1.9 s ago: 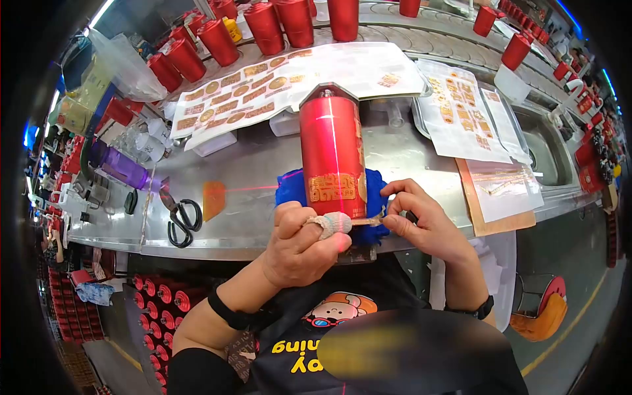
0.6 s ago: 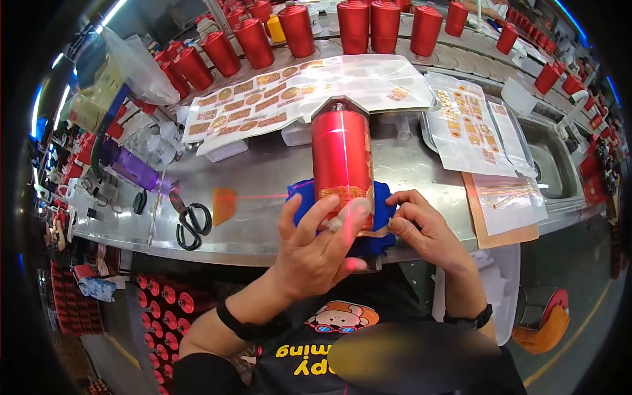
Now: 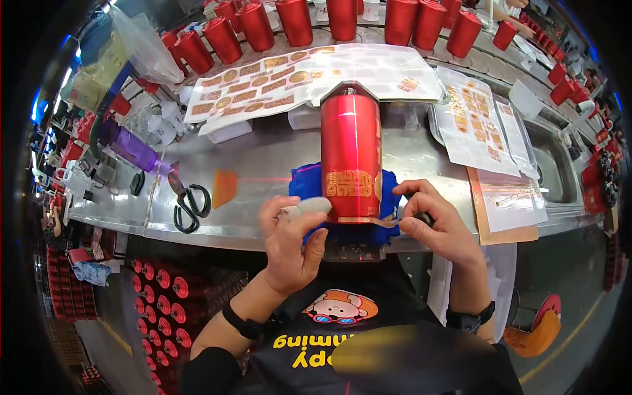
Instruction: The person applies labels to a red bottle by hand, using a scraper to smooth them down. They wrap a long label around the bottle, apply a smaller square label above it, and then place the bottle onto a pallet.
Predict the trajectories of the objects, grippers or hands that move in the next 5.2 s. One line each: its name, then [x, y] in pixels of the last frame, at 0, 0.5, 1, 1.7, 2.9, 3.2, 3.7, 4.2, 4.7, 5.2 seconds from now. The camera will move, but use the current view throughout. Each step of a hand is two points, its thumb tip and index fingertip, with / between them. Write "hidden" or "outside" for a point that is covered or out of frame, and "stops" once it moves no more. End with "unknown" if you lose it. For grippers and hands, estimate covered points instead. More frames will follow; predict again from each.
long thin gold label strip: [369, 220] [387, 220] [382, 220] [375, 219] [370, 220] [379, 219] stops
left hand: [325, 231]/[322, 214] [359, 242]/[377, 235] [353, 242]/[368, 236] [348, 238]/[358, 234] [331, 212]/[333, 202] [342, 231]/[350, 230] [342, 237]/[350, 233] [351, 238]/[366, 233] stops

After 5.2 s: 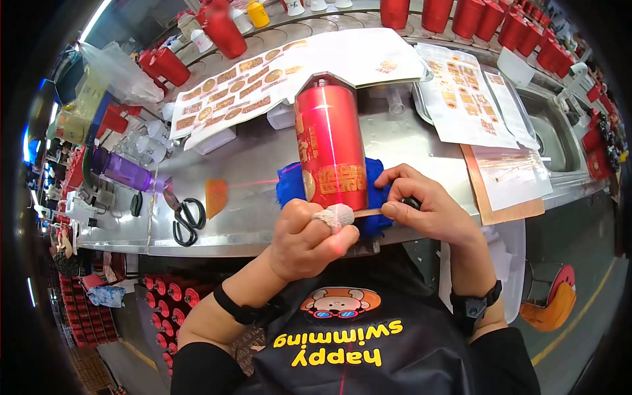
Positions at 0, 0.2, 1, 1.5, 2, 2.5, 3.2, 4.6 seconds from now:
long thin gold label strip: [363, 212] [358, 214] [360, 212] [357, 213] [359, 213] [358, 213] [345, 216] [349, 216]
dark green scraper: [411, 202] [410, 203] hidden hidden hidden hidden hidden [394, 227]
left hand: [342, 236]/[353, 231] [339, 237]/[345, 230] [340, 239]/[351, 235] [335, 238]/[349, 234] [337, 236]/[353, 233] [334, 231]/[349, 232] [338, 214]/[328, 174] [347, 210]/[306, 156]
right hand: [384, 210]/[397, 213] [384, 212]/[397, 214] [378, 210]/[391, 212] [373, 211]/[388, 212] [373, 215]/[387, 212] [373, 214]/[386, 212] [372, 210]/[385, 210] [391, 214]/[376, 193]

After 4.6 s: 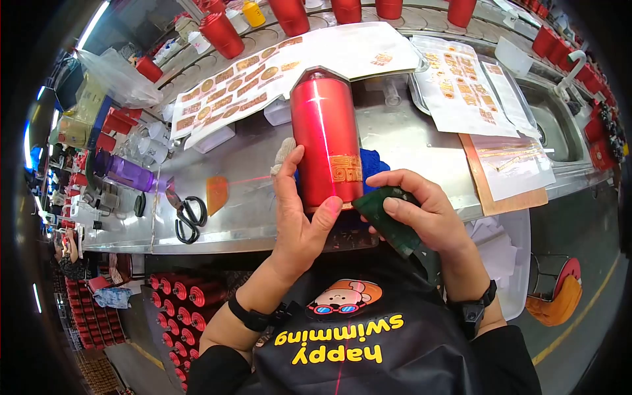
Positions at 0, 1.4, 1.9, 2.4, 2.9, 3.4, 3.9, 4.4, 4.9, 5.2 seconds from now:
left hand: [342, 200]/[299, 149] [331, 237]/[344, 229] [340, 208]/[315, 165] [325, 201]/[321, 170] [331, 207]/[350, 203] [331, 207]/[350, 203] [331, 208]/[351, 203] [330, 205]/[346, 194] [339, 210]/[330, 168] [331, 215]/[311, 168]
right hand: [386, 204]/[370, 184] [390, 198]/[384, 178] [383, 210]/[379, 192] [381, 208]/[378, 189] [389, 209]/[386, 192] [387, 212]/[384, 194] [388, 211]/[384, 193] [389, 212]/[384, 195] [386, 214]/[382, 199] [383, 216]/[379, 199]

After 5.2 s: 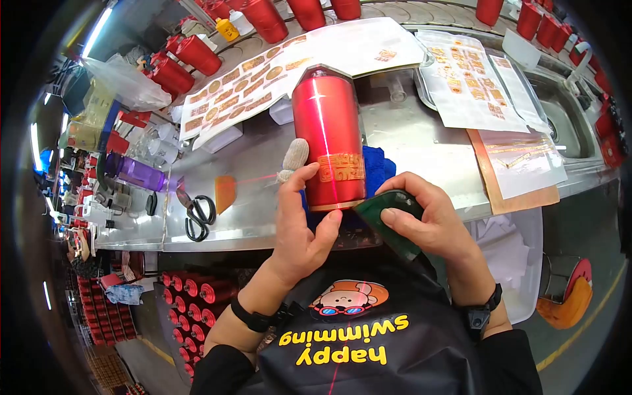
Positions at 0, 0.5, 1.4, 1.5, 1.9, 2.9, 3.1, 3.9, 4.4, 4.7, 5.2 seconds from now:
red bottle: [329, 139] [329, 139] [325, 139] [325, 140] [324, 140] [319, 142] [316, 142] [318, 140] stops
long thin gold label strip: [337, 205] [337, 206] [323, 208] [322, 208] [318, 208] [325, 207] [328, 207] stops
dark green scraper: [390, 218] [386, 222] [377, 222] [376, 222] [378, 222] [337, 218] [331, 218] [347, 220] [348, 220] [350, 218] [367, 221]
left hand: [332, 213]/[311, 167] [333, 214]/[316, 164] [332, 205]/[315, 159] [332, 205]/[315, 159] [329, 203]/[312, 158] [312, 221]/[303, 196] [328, 206]/[321, 166] [339, 203]/[317, 152] [338, 207]/[301, 157] [340, 202]/[300, 153] [335, 208]/[295, 158]
right hand: [385, 215]/[381, 197] [380, 219]/[377, 199] [370, 215]/[368, 198] [369, 216]/[367, 198] [372, 215]/[370, 198] [358, 232]/[344, 223] [350, 232]/[337, 225] [364, 230]/[350, 226] [369, 230]/[353, 223] [376, 229]/[354, 222] [387, 231]/[370, 221]

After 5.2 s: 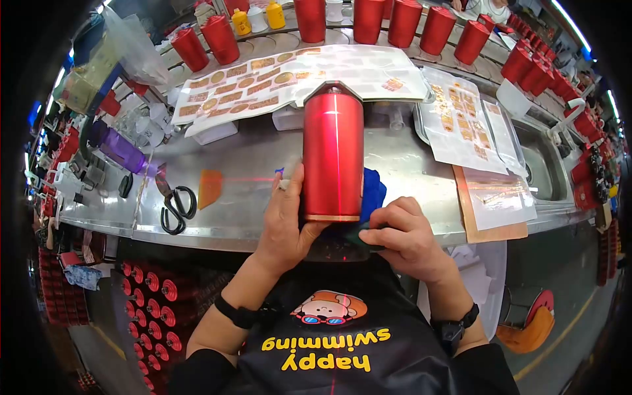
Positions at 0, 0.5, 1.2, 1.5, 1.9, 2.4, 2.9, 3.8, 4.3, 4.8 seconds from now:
long thin gold label strip: [332, 217] [334, 218] [332, 218] [325, 219] [334, 219] [337, 219] [340, 218] [347, 219] [334, 218] [331, 219]
dark green scraper: [362, 236] [363, 182] [356, 189] [355, 213] [363, 186] [374, 185] [377, 190] [387, 183] [369, 188] [370, 188]
left hand: [333, 220]/[303, 166] [343, 223]/[304, 163] [338, 222]/[306, 163] [337, 222]/[299, 163] [341, 226]/[304, 167] [341, 220]/[315, 163] [326, 236]/[334, 186] [343, 241]/[353, 198] [338, 217]/[320, 168] [338, 221]/[308, 165]
right hand: [378, 247]/[368, 236] [358, 195]/[358, 175] [360, 208]/[358, 190] [366, 230]/[362, 211] [358, 173]/[364, 169] [374, 168]/[378, 169] [377, 174]/[377, 180] [389, 170]/[385, 171] [367, 175]/[373, 172] [369, 177]/[375, 166]

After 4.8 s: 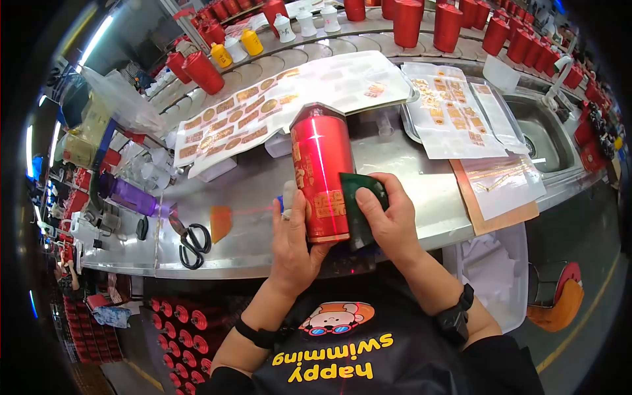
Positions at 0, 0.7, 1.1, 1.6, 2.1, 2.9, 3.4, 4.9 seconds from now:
dark green scraper: [361, 202] hidden hidden hidden hidden hidden hidden [356, 148]
small square gold label: [374, 90] [374, 90] [374, 90] [389, 84] [390, 84] [395, 77] [441, 117] [321, 164]
left hand: [337, 238]/[298, 192] [328, 239]/[295, 197] [329, 238]/[291, 195] [330, 241]/[296, 200] [329, 240]/[295, 199] [328, 239]/[292, 196] [329, 237]/[294, 195] [315, 149]/[291, 134]
right hand: [358, 192]/[364, 180] [509, 136]/[497, 126] [438, 81]/[416, 76] [394, 81]/[410, 77] [389, 81]/[411, 81] [404, 71]/[412, 72] [441, 118]/[450, 117] [333, 179]/[321, 143]

